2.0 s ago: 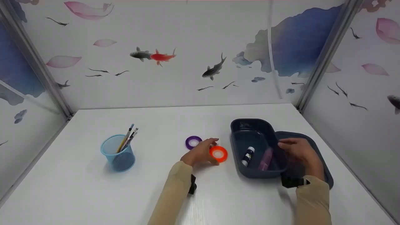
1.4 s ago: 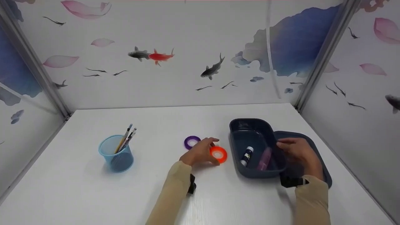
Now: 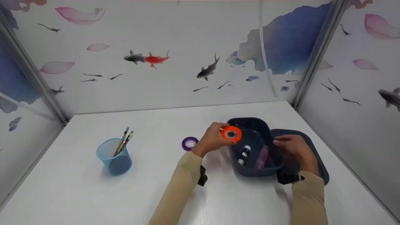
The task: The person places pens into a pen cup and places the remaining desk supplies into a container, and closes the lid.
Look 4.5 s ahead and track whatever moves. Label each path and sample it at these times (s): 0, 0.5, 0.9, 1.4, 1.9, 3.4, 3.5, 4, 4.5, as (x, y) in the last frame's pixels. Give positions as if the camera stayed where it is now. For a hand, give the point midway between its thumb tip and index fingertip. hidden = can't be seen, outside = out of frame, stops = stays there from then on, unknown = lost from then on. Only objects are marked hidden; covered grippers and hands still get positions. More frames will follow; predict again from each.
orange tape roll: (231, 134) (238, 133) (239, 134) (239, 141) stops
left hand: (235, 134) (241, 133) (243, 134) (245, 132) (237, 132) (199, 139) (198, 140) (193, 141) (194, 141)

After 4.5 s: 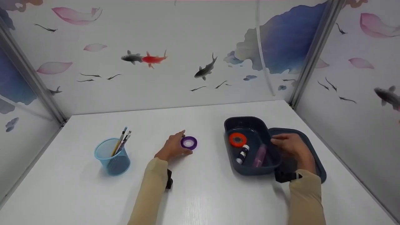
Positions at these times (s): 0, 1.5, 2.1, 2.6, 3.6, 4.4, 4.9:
purple tape roll: (189, 143) (219, 127) (240, 126) (249, 129) (255, 141) stops
left hand: (192, 141) (221, 125) (243, 126) (252, 128) (260, 125) (227, 122) (227, 133)

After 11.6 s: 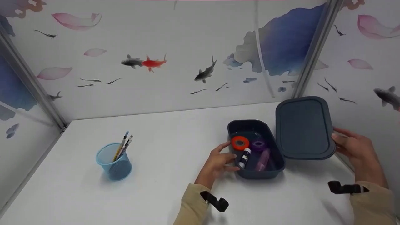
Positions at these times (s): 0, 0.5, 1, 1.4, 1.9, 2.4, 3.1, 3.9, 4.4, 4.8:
dark blue container lid: hidden (306, 117) (285, 115) (268, 114) (263, 118) (258, 126) (256, 138) (256, 142) (256, 144) (256, 145)
left hand: (236, 150) (236, 151) (236, 152) (234, 150) (230, 140) (238, 140) (236, 143) stops

